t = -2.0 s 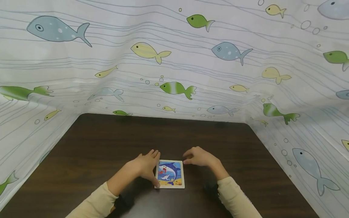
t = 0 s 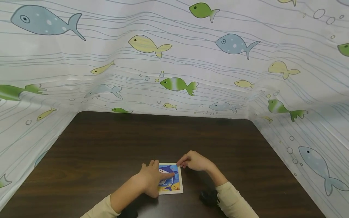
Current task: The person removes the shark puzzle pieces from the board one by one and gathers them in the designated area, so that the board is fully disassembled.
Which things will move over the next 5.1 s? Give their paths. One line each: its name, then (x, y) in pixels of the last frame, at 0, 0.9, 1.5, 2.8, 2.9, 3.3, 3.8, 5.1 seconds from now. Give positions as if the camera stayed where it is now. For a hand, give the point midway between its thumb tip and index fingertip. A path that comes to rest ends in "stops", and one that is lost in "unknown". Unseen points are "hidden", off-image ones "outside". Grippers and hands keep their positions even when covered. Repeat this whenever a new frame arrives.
wooden shark puzzle board: (168, 179) (168, 178) (168, 178) (172, 180) (172, 180) (171, 179) (171, 179) (160, 168)
light blue corner puzzle piece: (174, 168) (174, 168) (174, 168) (177, 168) (177, 167) (177, 167) (180, 165) (181, 158)
left hand: (162, 187) (162, 187) (162, 187) (164, 186) (164, 186) (163, 185) (163, 186) (153, 175)
right hand: (178, 166) (177, 165) (175, 166) (176, 168) (176, 168) (176, 168) (180, 164) (181, 158)

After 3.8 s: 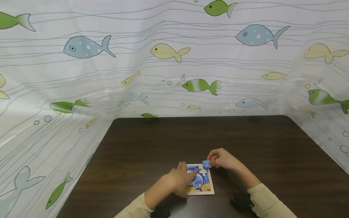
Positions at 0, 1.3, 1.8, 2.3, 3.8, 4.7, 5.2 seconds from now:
wooden shark puzzle board: (198, 179) (187, 168) stops
dark blue shark-fin puzzle piece: (196, 168) (196, 168) (196, 168) (196, 168) (183, 159) (206, 152) (218, 155)
left hand: (191, 185) (181, 175) (181, 174) (177, 171) stops
right hand: (207, 164) (208, 158) (208, 158) (207, 158) (186, 159) (210, 153) (221, 156)

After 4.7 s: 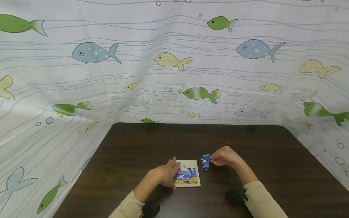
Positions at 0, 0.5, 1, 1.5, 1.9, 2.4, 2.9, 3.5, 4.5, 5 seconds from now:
dark blue shark-fin puzzle piece: (207, 158) (217, 161) stops
blue and white corner puzzle piece: (178, 164) (178, 164) (178, 164) (178, 164) (178, 164) (178, 164) (178, 164) (177, 162) (177, 162) (184, 159)
right hand: (209, 159) (220, 162) (221, 165) (218, 159) (190, 160) (179, 163) (177, 162) (178, 161) (176, 163) (184, 159)

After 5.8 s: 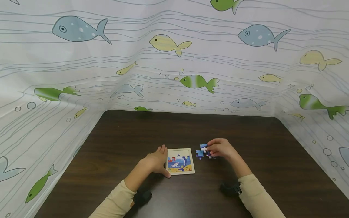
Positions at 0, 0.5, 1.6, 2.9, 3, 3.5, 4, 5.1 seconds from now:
blue and white corner puzzle piece: (204, 148) (220, 150) (224, 154) stops
blue edge puzzle piece: (188, 161) (188, 161) (188, 161) (188, 161) (188, 161) (187, 160) (187, 158) (227, 160)
right hand: (205, 148) (221, 149) (225, 152) (186, 157) (186, 157) (186, 157) (186, 158) (228, 159)

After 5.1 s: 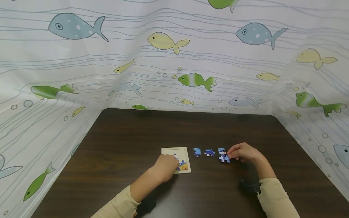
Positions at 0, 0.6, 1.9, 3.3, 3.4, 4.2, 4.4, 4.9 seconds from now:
left hand: (170, 170) (171, 169) (170, 182) (172, 181) (172, 182) (169, 176) stops
right hand: (226, 157) (226, 160) (197, 150) (174, 147) (174, 147) (175, 150) (174, 150) (172, 151)

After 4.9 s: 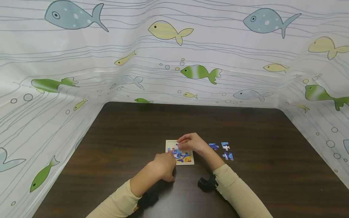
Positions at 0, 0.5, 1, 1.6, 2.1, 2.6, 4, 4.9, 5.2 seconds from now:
white and blue shark-belly puzzle piece: (178, 150) (184, 146) (206, 148) (217, 157) stops
right hand: (175, 146) (183, 142) (206, 145) (216, 153) (218, 155) (218, 149) (174, 148) stops

